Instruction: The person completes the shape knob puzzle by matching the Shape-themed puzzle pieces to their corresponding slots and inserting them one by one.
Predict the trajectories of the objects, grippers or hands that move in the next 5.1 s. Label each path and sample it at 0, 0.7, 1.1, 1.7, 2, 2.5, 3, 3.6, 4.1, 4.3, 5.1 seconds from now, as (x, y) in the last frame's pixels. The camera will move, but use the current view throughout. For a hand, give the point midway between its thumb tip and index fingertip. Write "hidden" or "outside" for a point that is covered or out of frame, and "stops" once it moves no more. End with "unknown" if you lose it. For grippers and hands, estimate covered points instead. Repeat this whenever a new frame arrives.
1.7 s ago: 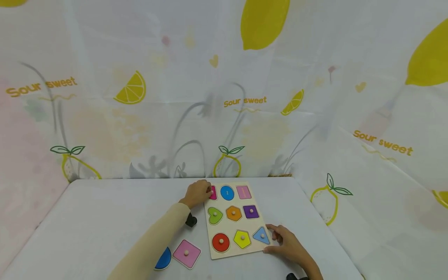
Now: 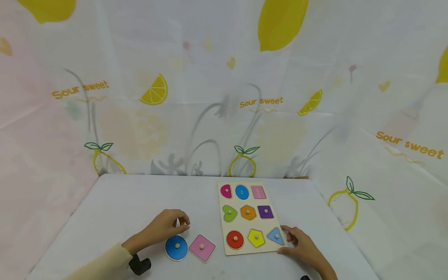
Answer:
blue oval puzzle piece: (176, 247) (176, 248) (176, 248) (177, 247) (176, 244) (177, 240) (180, 237) (185, 233) (188, 229) (189, 227) (194, 221)
left hand: (185, 228) (172, 248) (172, 249) (174, 249) (174, 246) (174, 242) (176, 238) (181, 234) (184, 230) (186, 229) (190, 223)

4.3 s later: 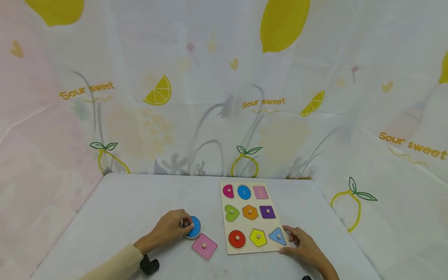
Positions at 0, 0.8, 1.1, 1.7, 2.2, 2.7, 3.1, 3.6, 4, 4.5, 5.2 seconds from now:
blue oval puzzle piece: (192, 226) (197, 221) (200, 218) (204, 211) (208, 208) (212, 204) (215, 201) (220, 197) (225, 195) (234, 194) (241, 194)
left hand: (188, 228) (193, 222) (196, 220) (200, 213) (205, 209) (208, 205) (211, 201) (216, 198) (221, 196) (230, 195) (237, 194)

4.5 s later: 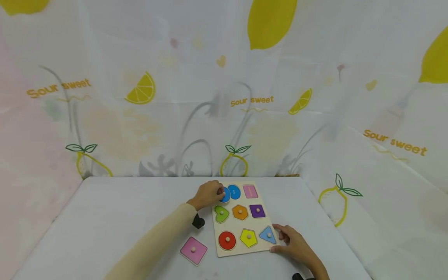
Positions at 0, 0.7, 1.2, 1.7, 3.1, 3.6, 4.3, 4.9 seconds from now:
blue oval puzzle piece: (223, 194) (230, 194) (233, 192) stops
left hand: (219, 195) (226, 195) (228, 193) (231, 192) (213, 210) (199, 234) (189, 252) (189, 250)

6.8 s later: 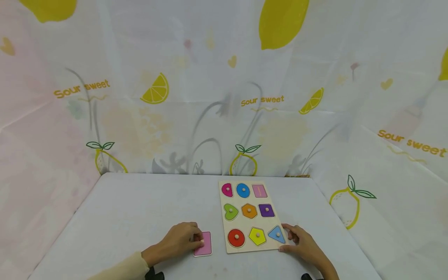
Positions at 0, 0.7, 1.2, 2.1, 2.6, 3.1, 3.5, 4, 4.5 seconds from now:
pink rectangle puzzle piece: (202, 243) (210, 228) (212, 224) (218, 217) (226, 212) (231, 208) (235, 205) (239, 202) (243, 200)
left hand: (199, 244) (207, 229) (208, 226) (215, 218) (221, 213) (227, 209) (230, 206) (235, 203) (239, 201)

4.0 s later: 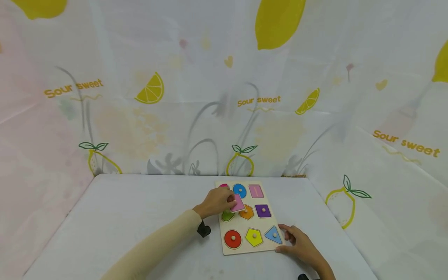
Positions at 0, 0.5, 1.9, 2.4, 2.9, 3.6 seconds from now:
pink rectangle puzzle piece: (236, 203) (240, 201) (248, 197) (251, 194) (254, 194) (257, 192)
left hand: (232, 204) (235, 202) (244, 197) (247, 195) (249, 195) (251, 191)

